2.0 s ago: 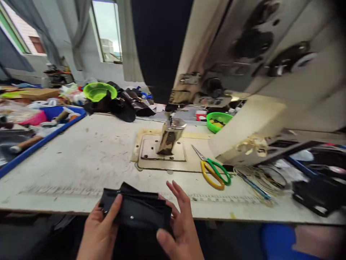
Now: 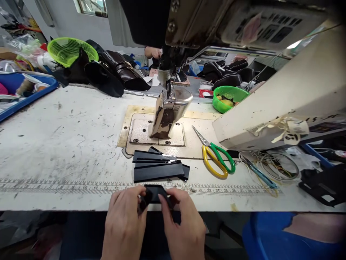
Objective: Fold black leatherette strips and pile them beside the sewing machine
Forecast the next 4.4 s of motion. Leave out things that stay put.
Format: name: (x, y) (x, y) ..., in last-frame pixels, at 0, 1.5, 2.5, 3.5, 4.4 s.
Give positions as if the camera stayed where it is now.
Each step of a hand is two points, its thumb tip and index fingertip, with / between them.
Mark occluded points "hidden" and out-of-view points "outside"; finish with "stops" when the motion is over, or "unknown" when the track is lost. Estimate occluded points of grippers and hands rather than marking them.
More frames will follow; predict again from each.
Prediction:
black leatherette strip: (154, 193) (146, 199) (146, 201) (147, 200) (112, 183)
left hand: (141, 197)/(147, 190) (132, 210)/(142, 195) (129, 221)/(144, 207) (131, 228)/(144, 207) (100, 215)/(114, 200)
right hand: (169, 195)/(166, 191) (163, 212)/(151, 194) (164, 216)/(149, 206) (165, 215)/(149, 206) (188, 197)/(181, 183)

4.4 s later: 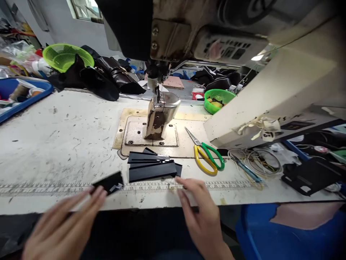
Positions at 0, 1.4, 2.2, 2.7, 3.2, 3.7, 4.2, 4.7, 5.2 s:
black leatherette strip: (108, 185) (94, 178) stops
black leatherette strip: (152, 171) (141, 192) (142, 195) (142, 195) (142, 193) (142, 194) (142, 197) (105, 164) (105, 164)
black leatherette strip: hidden (153, 172) (153, 172) (153, 172) (153, 172) (153, 172) (153, 172) (154, 170) (151, 187)
left hand: (96, 214)/(110, 199) (129, 205)/(139, 191) (123, 215)/(139, 197) (125, 217)/(139, 198) (142, 227)/(143, 197) (125, 216)/(138, 200) (121, 225)/(138, 209) (134, 177)/(134, 164) (130, 194)/(135, 191)
right hand: (179, 193)/(173, 181) (154, 203)/(144, 190) (155, 206)/(145, 195) (155, 205)/(143, 195) (147, 220)/(140, 196) (165, 226)/(146, 207) (165, 221)/(152, 204) (174, 170)/(172, 164) (173, 190)/(169, 184)

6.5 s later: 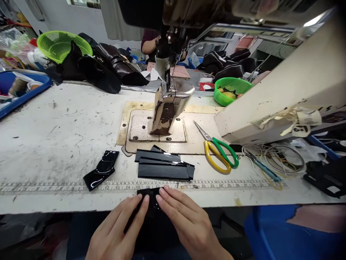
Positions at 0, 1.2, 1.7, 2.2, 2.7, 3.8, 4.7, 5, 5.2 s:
black leatherette strip: (151, 199) (150, 198) (150, 197) (151, 198) (151, 197) (135, 191) (91, 156) stops
black leatherette strip: (163, 172) (163, 172) (163, 172) (163, 172) (163, 172) (163, 172) (163, 172) (162, 172) (161, 200)
left hand: (132, 221)/(148, 201) (131, 218)/(146, 201) (133, 216)/(146, 200) (134, 216)/(146, 200) (143, 222)/(148, 200) (113, 214)/(130, 200) (98, 175)/(99, 155) (107, 171)/(108, 154) (100, 172)/(99, 154)
right hand: (171, 210)/(156, 198) (170, 211)/(152, 200) (171, 212)/(153, 199) (171, 212)/(154, 200) (171, 212)/(153, 198) (187, 219)/(185, 192) (185, 175)/(183, 170) (189, 184)/(185, 179) (187, 200)/(185, 187)

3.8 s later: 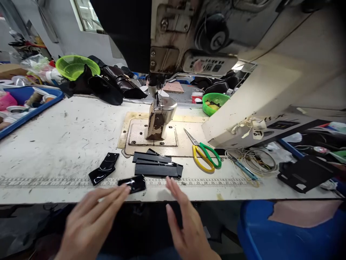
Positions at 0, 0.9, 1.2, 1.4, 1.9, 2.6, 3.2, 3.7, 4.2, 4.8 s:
black leatherette strip: (132, 184) (97, 156) (95, 158) stops
black leatherette strip: (156, 170) (156, 170) (156, 168) (153, 189) (153, 186) (150, 184) (147, 186) (147, 186) (148, 186) (108, 165)
left hand: (114, 199)/(128, 186) (102, 170)/(104, 153) (109, 167)/(111, 154) (104, 167)/(104, 153) (137, 186)/(140, 184) (132, 194)/(148, 182) (132, 197)/(144, 185) (134, 197)/(146, 185) (139, 211)/(147, 189) (98, 188)/(106, 172)
right hand: (174, 205)/(171, 181) (174, 171)/(172, 167) (175, 176)/(172, 171) (172, 185)/(172, 177) (168, 186)/(167, 181) (165, 192)/(153, 183) (163, 192)/(149, 184) (162, 193)/(148, 183) (150, 205)/(145, 188) (178, 176)/(176, 163)

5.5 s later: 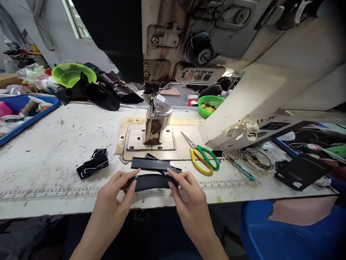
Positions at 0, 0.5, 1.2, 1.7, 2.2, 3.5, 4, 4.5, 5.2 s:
black leatherette strip: (152, 181) (151, 189) (150, 194) stops
left hand: (136, 181)/(140, 170) (141, 197)/(148, 186) (133, 207)/(147, 190) (137, 210)/(148, 193) (137, 209)/(147, 193) (135, 215)/(147, 195) (139, 203)/(148, 195) (138, 198)/(145, 197) (140, 203)/(146, 199)
right hand: (174, 182)/(167, 168) (159, 196)/(150, 187) (167, 200)/(153, 190) (167, 200)/(153, 189) (166, 200)/(151, 188) (173, 214)/(156, 194) (165, 211)/(152, 197) (157, 195)/(152, 194) (161, 200)/(151, 196)

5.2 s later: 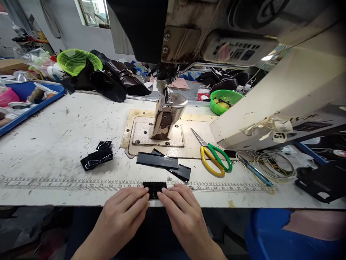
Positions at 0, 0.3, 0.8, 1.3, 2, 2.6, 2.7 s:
black leatherette strip: (155, 190) (155, 190) (105, 151) stops
black leatherette strip: (157, 161) (157, 161) (159, 162) (157, 183) (151, 183) stops
left hand: (145, 201)/(152, 198) (144, 201)/(153, 194) (121, 165)/(127, 150) (135, 183)/(138, 177) (135, 193)/(151, 178) (134, 193)/(150, 182) (135, 192)/(150, 181)
right hand: (168, 200)/(157, 194) (171, 198)/(160, 194) (179, 164)/(177, 155) (178, 181)/(171, 169) (168, 192)/(154, 181) stops

